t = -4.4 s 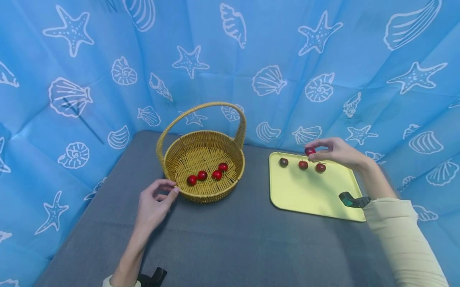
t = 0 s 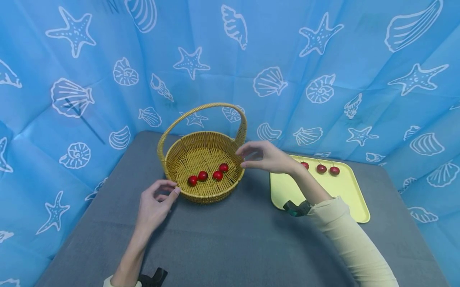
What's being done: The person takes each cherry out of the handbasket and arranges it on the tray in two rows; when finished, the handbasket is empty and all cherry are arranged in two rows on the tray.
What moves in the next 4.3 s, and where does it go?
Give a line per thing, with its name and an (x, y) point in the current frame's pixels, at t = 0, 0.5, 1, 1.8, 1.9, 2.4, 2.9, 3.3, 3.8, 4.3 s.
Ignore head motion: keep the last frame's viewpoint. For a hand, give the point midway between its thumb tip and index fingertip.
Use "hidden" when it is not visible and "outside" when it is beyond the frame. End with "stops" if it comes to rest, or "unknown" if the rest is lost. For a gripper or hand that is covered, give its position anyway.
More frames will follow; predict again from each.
red cherry: (203, 176) (203, 176) (203, 176) (203, 176) (203, 176) (203, 176) (204, 177) (204, 175) (203, 171) (213, 159)
right hand: (243, 161) (216, 161) (202, 158) (200, 162) (199, 161) (202, 170) (204, 177) (206, 176) (206, 172) (215, 161)

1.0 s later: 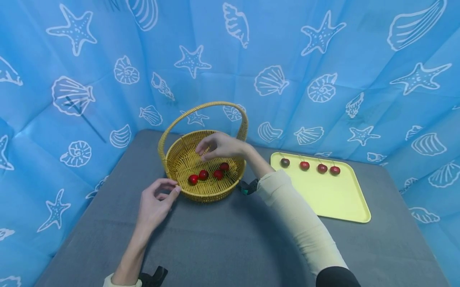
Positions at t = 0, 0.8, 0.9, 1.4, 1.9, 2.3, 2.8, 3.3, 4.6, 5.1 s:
red cherry: (203, 175) (203, 175) (203, 175) (203, 175) (204, 176) (205, 174) (204, 170) (213, 158) (285, 164) (285, 179)
right hand: (203, 157) (200, 161) (200, 160) (202, 169) (205, 176) (206, 175) (207, 171) (216, 160) (288, 168) (287, 182)

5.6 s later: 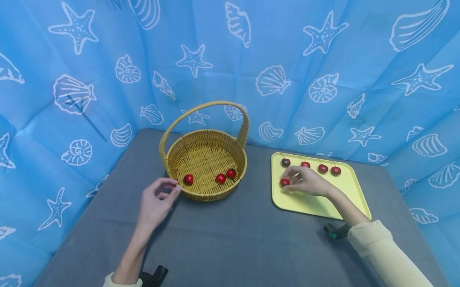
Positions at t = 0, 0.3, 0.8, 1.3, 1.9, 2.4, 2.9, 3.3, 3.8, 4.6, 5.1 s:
red cherry: (188, 179) (188, 179) (188, 179) (188, 179) (188, 179) (188, 179) (188, 179) (189, 179) (189, 177) (226, 157) (267, 151)
right hand: (288, 185) (291, 180) (272, 169) (246, 161) (211, 161) (197, 164) (193, 167) (192, 176) (193, 178) (228, 159) (268, 156)

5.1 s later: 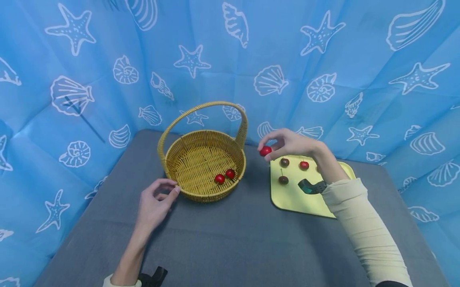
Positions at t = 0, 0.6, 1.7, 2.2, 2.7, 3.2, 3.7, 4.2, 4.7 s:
red cherry: (265, 151) (292, 160) (303, 180) stops
right hand: (267, 156) (295, 161) (305, 182) (305, 184) (309, 180) (286, 171) (241, 164) (217, 167) (214, 182)

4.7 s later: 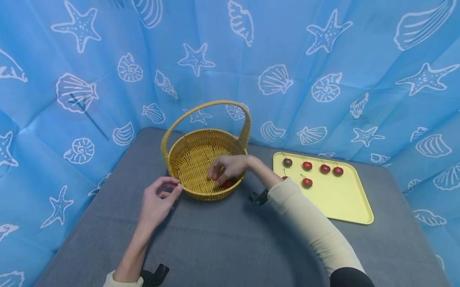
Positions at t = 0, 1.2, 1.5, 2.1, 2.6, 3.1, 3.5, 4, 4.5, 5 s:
red cherry: hidden (227, 170) (242, 167) (281, 166) (312, 169) (325, 179) (325, 185) stops
right hand: (216, 181) (228, 174) (243, 170) (282, 170) (314, 171) (328, 180) (328, 186) (330, 186) (319, 178) (295, 172)

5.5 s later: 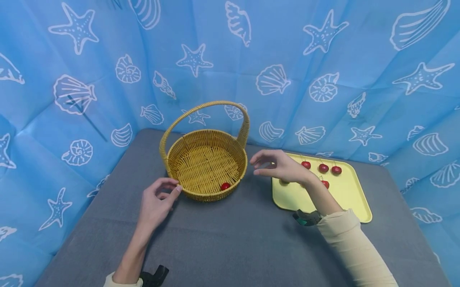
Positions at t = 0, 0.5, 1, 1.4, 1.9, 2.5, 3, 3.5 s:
red cherry: (225, 187) (225, 187) (225, 187) (215, 189) (211, 190) (218, 180) (261, 166) (312, 164)
right hand: (258, 169) (222, 170) (218, 180) (220, 186) (216, 190) (221, 180) (266, 167) (316, 166)

